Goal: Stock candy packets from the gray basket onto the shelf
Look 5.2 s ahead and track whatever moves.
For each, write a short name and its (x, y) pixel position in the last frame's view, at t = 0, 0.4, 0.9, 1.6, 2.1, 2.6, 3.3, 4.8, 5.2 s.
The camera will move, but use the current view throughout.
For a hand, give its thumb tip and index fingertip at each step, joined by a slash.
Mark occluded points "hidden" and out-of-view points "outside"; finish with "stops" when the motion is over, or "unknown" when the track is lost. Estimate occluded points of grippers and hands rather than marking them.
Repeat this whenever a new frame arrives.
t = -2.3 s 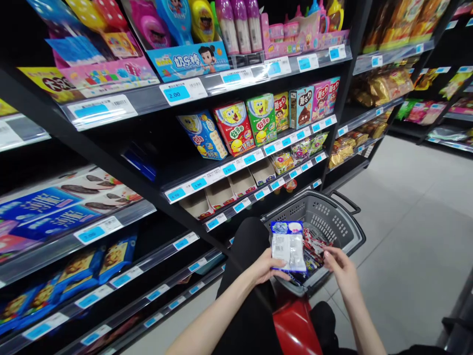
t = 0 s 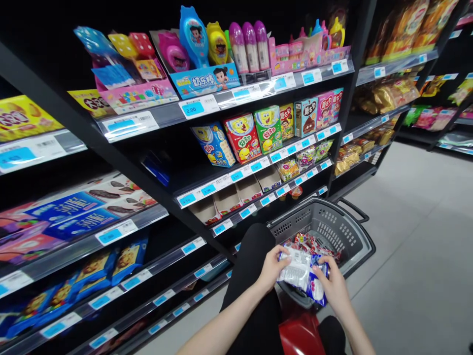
blue candy packet: (304, 272) (308, 267) (309, 265) (311, 269) (309, 265) (310, 268) (295, 277) hidden hidden
left hand: (294, 261)/(290, 257) (288, 264)/(297, 259) (293, 263)/(288, 270) (287, 254)/(295, 259) (290, 256)/(288, 261) (292, 262)/(290, 255) (289, 269)/(287, 250) (276, 157)/(280, 159) (283, 209)/(285, 206)
right hand: (315, 266)/(318, 267) (331, 266)/(323, 262) (325, 267)/(329, 280) (336, 269)/(328, 266) (326, 265)/(329, 257) (332, 265)/(329, 258) (308, 278)/(300, 270) unknown

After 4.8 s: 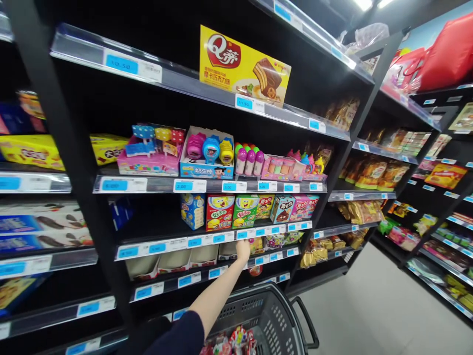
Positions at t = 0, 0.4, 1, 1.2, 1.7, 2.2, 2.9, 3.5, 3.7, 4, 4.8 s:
yellow candy packet: hidden (224, 313) outside outside outside outside outside outside outside outside outside
left hand: (248, 236)/(250, 240) (216, 320)/(222, 313) outside/(191, 344) outside outside outside/(199, 347) outside outside outside outside outside

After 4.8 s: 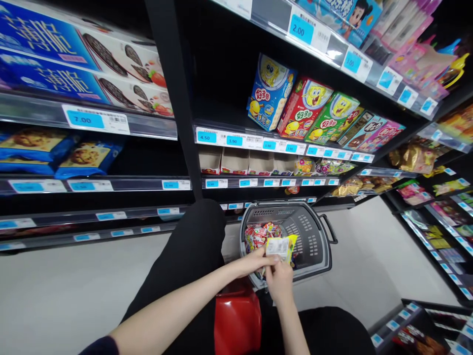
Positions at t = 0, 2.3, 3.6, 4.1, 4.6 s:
yellow candy packet: (280, 249) (283, 254) (255, 262) (261, 258) (267, 254)
left hand: (280, 263)/(283, 251) (268, 246)/(263, 256) (252, 265)/(248, 262) (305, 179)/(308, 171) (317, 159)/(312, 160)
right hand: (270, 261)/(266, 263) (298, 257)/(296, 256) (260, 273)/(259, 268) unknown

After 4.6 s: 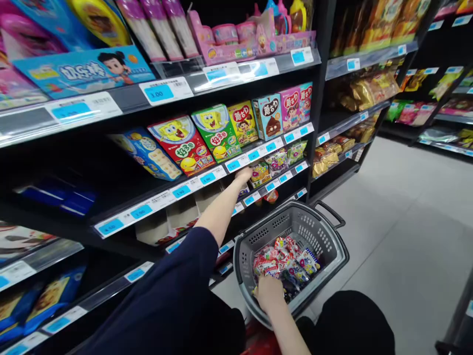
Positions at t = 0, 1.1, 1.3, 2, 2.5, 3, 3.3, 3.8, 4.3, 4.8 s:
yellow candy packet: hidden (247, 286) (247, 282) (253, 292) (247, 267) (246, 281) (247, 281) (246, 274) (251, 277) (248, 280)
left hand: (255, 165)/(254, 168) (232, 293)/(236, 269) (232, 291)/(234, 264) (242, 288)/(251, 279) (228, 287)/(231, 255) (237, 287)/(240, 276) (237, 278)/(234, 283) (226, 285)/(237, 271) (237, 272)/(232, 286) (245, 299)/(253, 277)
right hand: (258, 291)/(261, 282) (252, 288)/(258, 262) (256, 281)/(268, 251) (262, 276)/(267, 258) (263, 278)/(268, 257) (263, 278)/(265, 278) (264, 273)/(268, 277) (267, 277)/(266, 266) (268, 272)/(279, 283) (241, 297)/(238, 300)

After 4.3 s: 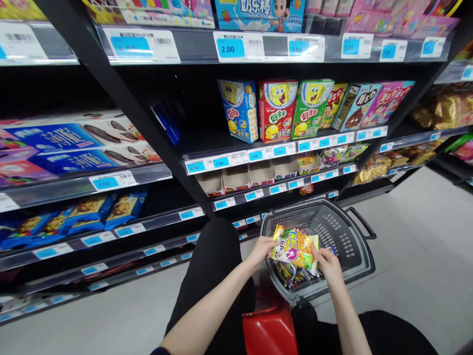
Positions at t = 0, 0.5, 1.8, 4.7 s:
left hand: (281, 240)/(274, 250) (295, 264)/(297, 249) (284, 246)/(282, 242) unknown
right hand: (312, 249)/(320, 263) (289, 261)/(284, 262) (308, 253)/(311, 254) (306, 232)/(301, 228)

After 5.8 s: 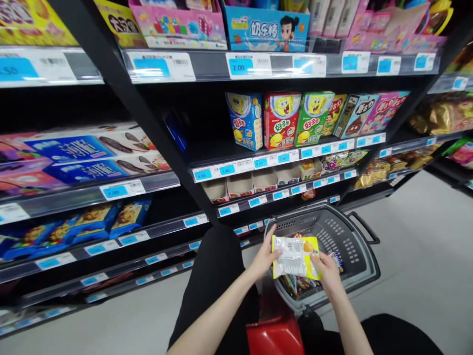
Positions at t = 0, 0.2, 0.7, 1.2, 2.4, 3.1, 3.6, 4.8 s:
yellow candy packet: (296, 257) (299, 269) (309, 271) (303, 250) (303, 260) (303, 258) (310, 260) (301, 260)
left hand: (284, 250)/(277, 228) (283, 249)/(291, 246) (296, 263)/(303, 261) (287, 255)/(277, 224) (284, 252)/(287, 250) (288, 249)/(286, 254) (299, 264)/(303, 257) (292, 253)/(290, 256)
right hand: (311, 254)/(306, 251) (314, 256)/(309, 257) (331, 252)/(318, 252) (321, 261)/(330, 238) (326, 259)/(321, 256) (323, 256)/(329, 270) (298, 269)/(291, 268) (314, 261)/(315, 265)

